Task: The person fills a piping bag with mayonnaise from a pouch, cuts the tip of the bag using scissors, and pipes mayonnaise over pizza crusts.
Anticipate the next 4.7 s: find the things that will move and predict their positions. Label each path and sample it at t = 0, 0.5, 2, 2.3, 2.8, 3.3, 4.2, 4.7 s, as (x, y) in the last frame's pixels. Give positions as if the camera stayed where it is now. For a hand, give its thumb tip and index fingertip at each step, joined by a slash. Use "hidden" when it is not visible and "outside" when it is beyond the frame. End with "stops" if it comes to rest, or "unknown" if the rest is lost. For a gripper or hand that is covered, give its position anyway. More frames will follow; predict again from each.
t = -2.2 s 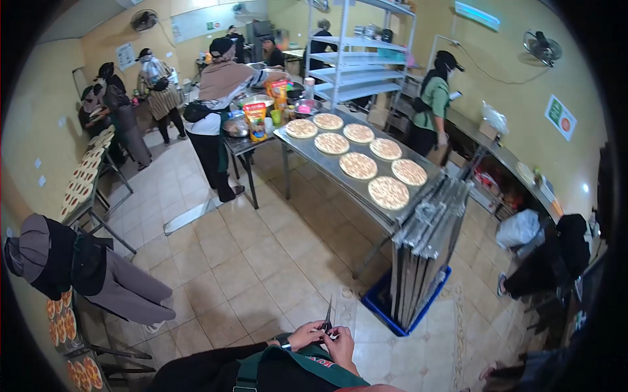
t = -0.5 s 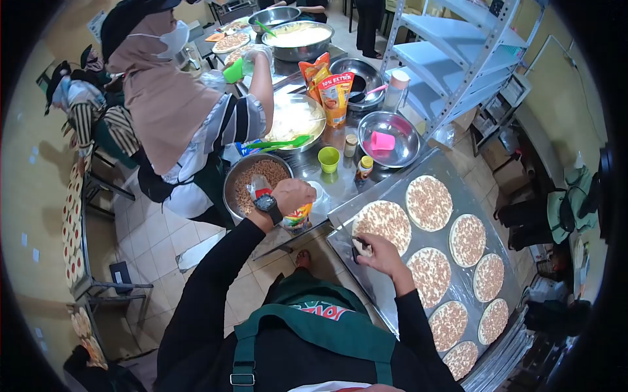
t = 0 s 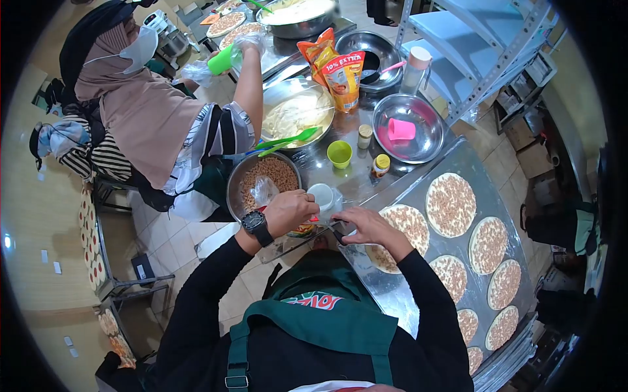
black-handled scissors: (336, 232) (337, 230) (317, 224) (358, 204) (354, 175) (357, 183) stops
yellow and red mayonnaise pouch: (304, 225) (300, 228) (301, 229) (288, 221) (288, 221) (285, 221) (276, 229) (294, 229)
small red pouch corner scrap: hidden (262, 213) (260, 213) (249, 216) (238, 252) (269, 199) hidden hidden
left hand: (311, 216)/(312, 214) (309, 219)/(313, 216) (306, 226)/(311, 221) (254, 222)/(249, 215) (233, 260)/(239, 254) (269, 219)/(270, 204) (257, 198)/(268, 198) (296, 204)/(296, 202)
right hand: (346, 240)/(335, 216) (348, 235)/(335, 215) (327, 233)/(318, 212) (358, 212)/(361, 204) (359, 179)/(359, 179) (362, 183)/(362, 185) (281, 250)/(290, 223) (295, 236)/(303, 223)

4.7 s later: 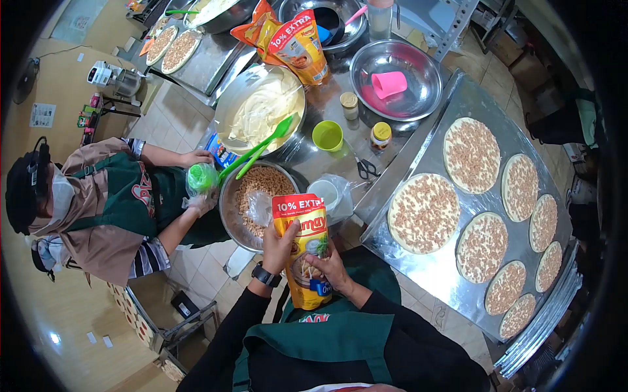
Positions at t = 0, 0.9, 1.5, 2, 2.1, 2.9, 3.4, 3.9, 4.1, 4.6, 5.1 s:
yellow and red mayonnaise pouch: (304, 250) (304, 251) (303, 252) (301, 251) (300, 251) (296, 243) (287, 240) (300, 256) (288, 253) (216, 229) (141, 216)
small red pouch corner scrap: hidden hidden hidden hidden hidden hidden hidden hidden hidden (168, 292) (199, 293)
left hand: (296, 222)/(296, 218) (292, 222)/(288, 216) (291, 223)/(286, 215) (288, 222)/(285, 215) (288, 222)/(285, 215) (262, 231)/(271, 226) (206, 275)/(227, 259) (269, 287)/(268, 273) (251, 291)/(252, 277) (176, 301)/(159, 284) (203, 299)/(195, 295)

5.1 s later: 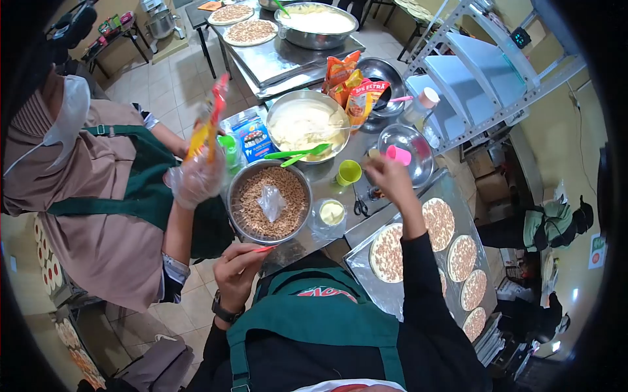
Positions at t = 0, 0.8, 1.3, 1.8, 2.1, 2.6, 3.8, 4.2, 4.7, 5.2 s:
clear plastic piping bag: (330, 216) (330, 216) (331, 216) (336, 209) (335, 211) (343, 215) (372, 232) (402, 298) (416, 382) outside
small red pouch corner scrap: (263, 250) (293, 251) (300, 237) (306, 222) (303, 213) (314, 202) hidden hidden hidden hidden
left hand: (260, 257)/(261, 250) (293, 242)/(293, 251) (316, 228)/(317, 228) (319, 215)/(312, 222) (318, 209)/(309, 213) (332, 200)/(321, 204) (364, 229)/(370, 224) (404, 290)/(410, 287) (425, 378)/(420, 379) outside
right hand: (366, 173)/(366, 165) (348, 204)/(343, 210) (352, 209)/(350, 205) (361, 201)/(359, 192) (350, 210)/(345, 202) (345, 219)/(346, 203) (354, 261)/(375, 224) (372, 312)/(400, 292) (385, 384)/(417, 374) outside

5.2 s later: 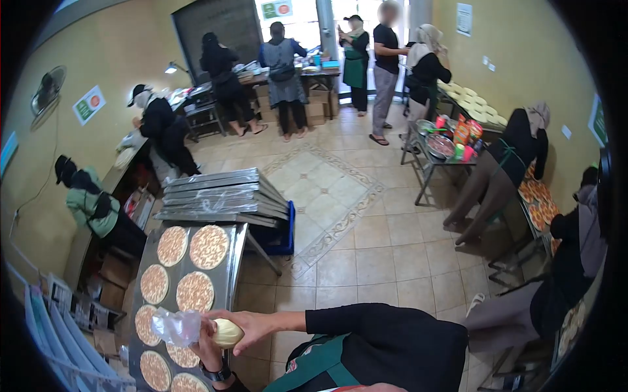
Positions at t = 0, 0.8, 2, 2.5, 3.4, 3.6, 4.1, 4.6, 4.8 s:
clear plastic piping bag: (208, 331) (233, 294) outside hidden hidden hidden hidden hidden hidden
left hand: (198, 319)/(205, 329) (242, 301)/(230, 275) outside unknown
right hand: (235, 354)/(211, 322) (244, 319)/(227, 308) outside unknown

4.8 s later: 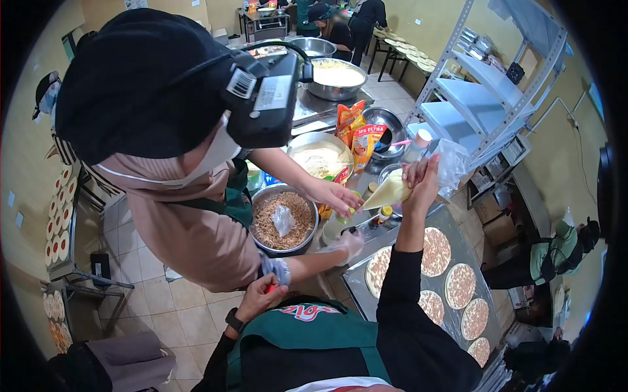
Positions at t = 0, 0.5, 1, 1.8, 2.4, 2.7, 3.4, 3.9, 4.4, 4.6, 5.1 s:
clear plastic piping bag: (394, 190) (385, 182) (379, 178) (379, 178) (373, 180) (372, 180) (367, 178) (364, 179) (403, 231) (422, 256) (438, 263)
small red pouch corner scrap: (271, 288) (258, 293) hidden hidden hidden hidden hidden (300, 240) (320, 249) (358, 238) hidden
left hand: (284, 285)/(272, 291) (252, 278)/(259, 293) (255, 280)/(257, 295) (251, 291)/(256, 306) (262, 298)/(264, 314) (267, 303)/(268, 318) (312, 247)/(327, 253) (317, 225)/(332, 224) (321, 237)/(330, 229) (367, 247)/(374, 235) (431, 268)/(440, 264)
right hand: (439, 155)/(424, 179) (439, 155)/(421, 177) (433, 150)/(417, 172) (432, 150)/(415, 172) (428, 150)/(411, 172) (425, 149)/(408, 172) (420, 145)/(403, 169) (420, 142)/(403, 168) (454, 208)/(433, 231) (430, 239)/(416, 255) (437, 270)/(453, 246)

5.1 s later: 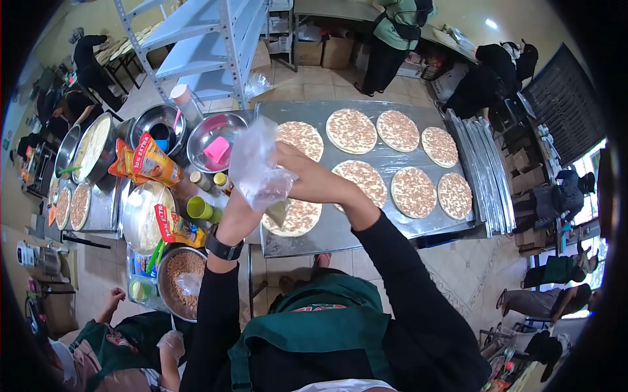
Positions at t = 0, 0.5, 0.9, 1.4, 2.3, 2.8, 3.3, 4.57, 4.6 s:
clear plastic piping bag: (269, 186) (310, 174) (286, 170) (268, 188) (272, 175) (274, 171) (280, 194) (292, 201) (292, 202)
left hand: (273, 195)/(277, 179) (323, 184)/(325, 167) (310, 188)/(307, 177) (290, 198)/(286, 182) (293, 190)/(285, 174) (297, 188)/(289, 173) (301, 205)/(294, 188) (310, 210)/(307, 191) (310, 211)/(307, 192)
right hand: (272, 198)/(258, 156) (293, 188)/(317, 153) (266, 173)/(277, 139) (253, 194)/(256, 195) (260, 181)/(263, 184) (262, 176)/(265, 178) (266, 199)/(271, 203) (279, 206)/(282, 213) (279, 206)/(281, 213)

